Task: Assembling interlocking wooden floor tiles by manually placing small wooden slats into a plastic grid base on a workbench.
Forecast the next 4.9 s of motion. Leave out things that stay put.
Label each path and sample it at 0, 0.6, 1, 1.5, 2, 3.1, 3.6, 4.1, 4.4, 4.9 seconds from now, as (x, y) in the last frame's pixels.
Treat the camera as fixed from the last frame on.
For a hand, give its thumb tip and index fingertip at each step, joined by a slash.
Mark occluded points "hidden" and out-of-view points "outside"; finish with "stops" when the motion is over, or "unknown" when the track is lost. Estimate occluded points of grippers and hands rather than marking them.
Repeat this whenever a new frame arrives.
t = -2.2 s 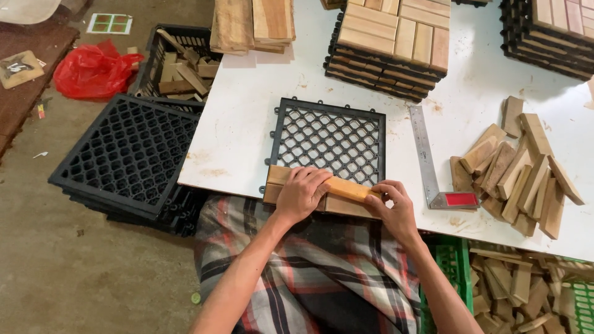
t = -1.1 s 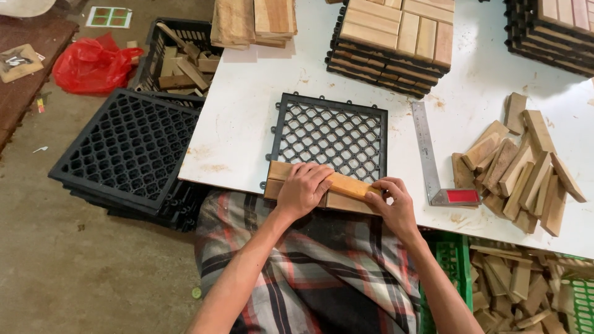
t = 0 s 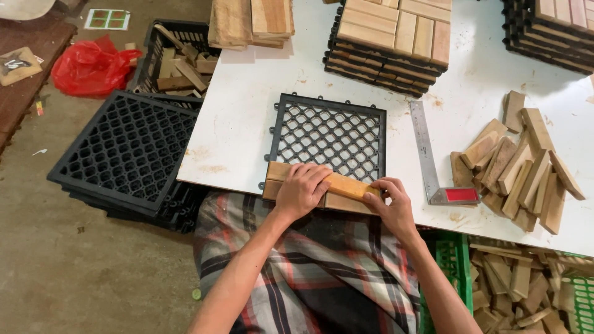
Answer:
orange-toned wooden slat: (351, 187) (351, 188) (351, 189) (351, 189) (351, 190) (347, 190) (365, 182) (356, 185) stops
left hand: (333, 183)/(331, 172) (331, 183)/(331, 173) (332, 183)/(331, 173) (332, 184)/(331, 173) (331, 184)/(330, 174) (338, 200)/(326, 170) (323, 180)/(323, 173) (331, 190)/(325, 174) (328, 188)/(332, 185) (318, 179)/(323, 175)
right hand: (363, 195)/(372, 186) (363, 195)/(373, 185) (363, 196)/(373, 186) (363, 196)/(372, 186) (362, 198)/(373, 188) (358, 208)/(362, 182) (378, 198)/(384, 175) (397, 189)/(382, 183) (372, 194)/(366, 183) (348, 196)/(361, 179)

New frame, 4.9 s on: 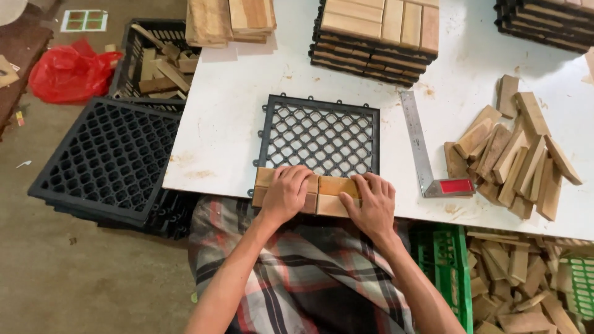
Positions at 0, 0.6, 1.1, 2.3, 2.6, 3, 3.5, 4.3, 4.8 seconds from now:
orange-toned wooden slat: (344, 187) (347, 181) (356, 182) stops
bunch of wooden slats: hidden hidden (549, 180) (546, 182) (539, 181) (546, 183) (534, 173) (310, 219) (259, 215)
light tan wooden slat: hidden hidden hidden hidden hidden hidden hidden (345, 206) (328, 202)
left hand: (308, 180)/(313, 174) (307, 183)/(309, 173) (292, 188)/(295, 173) (299, 212)/(291, 172) (302, 210)/(292, 172) (303, 210)/(293, 171) (302, 211)/(291, 172) (329, 202)/(324, 191) (285, 200)/(291, 192)
right hand: (339, 195)/(353, 177) (346, 185)/(358, 171) (354, 211)/(363, 177) (550, 183)/(542, 197) (526, 186)/(544, 190) (523, 179)/(537, 182) (504, 194)/(547, 169) (352, 226)/(343, 214) (352, 221)/(338, 205)

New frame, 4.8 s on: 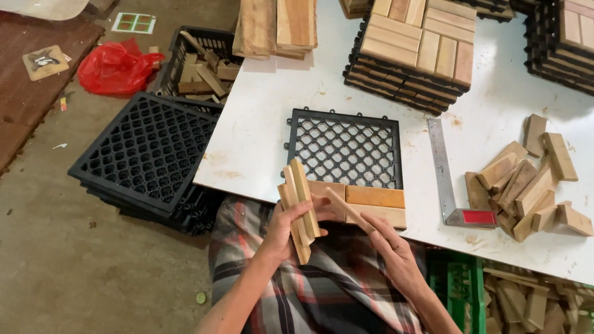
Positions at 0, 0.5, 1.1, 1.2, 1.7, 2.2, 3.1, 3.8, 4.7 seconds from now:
bunch of wooden slats: (300, 209) (281, 196) (260, 188) (258, 187) (258, 186) (290, 212) (319, 212) (312, 199) (298, 215)
light tan wooden slat: (351, 212) (341, 192) (315, 173) (314, 174) (310, 171) (315, 173) stops
yellowish-brown wooden slat: hidden hidden hidden hidden hidden (312, 202) (361, 208) (371, 178) (372, 176)
left hand: (313, 204)/(318, 197) (301, 188)/(297, 184) (280, 189)/(274, 183) (280, 190)/(275, 182) (276, 187)/(274, 183) (314, 205)/(305, 196) (333, 217)/(323, 204) (320, 193)/(310, 191) (306, 190)/(313, 190)
right hand: (373, 233)/(360, 216) (358, 212)/(363, 186) (340, 179)/(336, 167) (341, 175)/(334, 167) (308, 182)/(318, 165) (311, 232)/(305, 220) (398, 206)/(395, 195) (394, 178)/(400, 169) (311, 225)/(318, 212)

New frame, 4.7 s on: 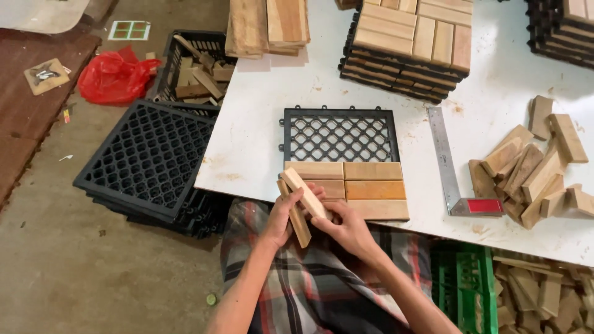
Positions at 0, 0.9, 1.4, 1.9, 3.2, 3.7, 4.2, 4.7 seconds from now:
pale cream wooden slat: (305, 194) (335, 198) (335, 197) (335, 197) (335, 199) stops
left hand: (304, 186)/(313, 185) (304, 198)/(297, 195) (310, 197)/(301, 193) (309, 198)/(301, 193) (308, 200)/(301, 197) stops
right hand: (312, 221)/(319, 207) (349, 215)/(358, 186) (350, 211)/(363, 183) (351, 212)/(363, 188) (351, 214)/(361, 191) (350, 215)/(361, 191) (350, 216)/(360, 193) (359, 215)/(373, 188)

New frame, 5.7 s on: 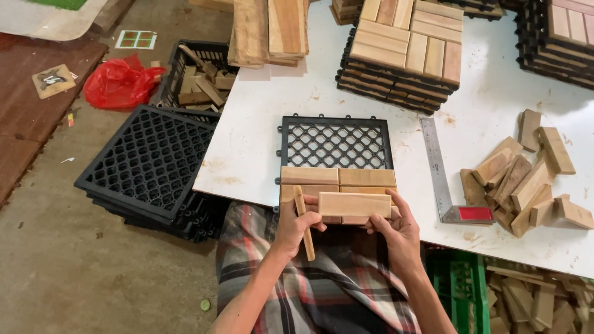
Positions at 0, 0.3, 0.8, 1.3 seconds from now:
bunch of wooden slats: (303, 223) (299, 211) (282, 166) (264, 181)
pale cream wooden slat: (355, 205) (342, 196) (311, 154) (308, 158)
left hand: (320, 216)/(323, 207) (313, 212)/(300, 218) (293, 185)/(282, 162) (280, 183)/(278, 165)
right hand: (375, 217)/(386, 190) (361, 206)/(369, 188) (325, 162)/(336, 148) (320, 166)/(333, 150)

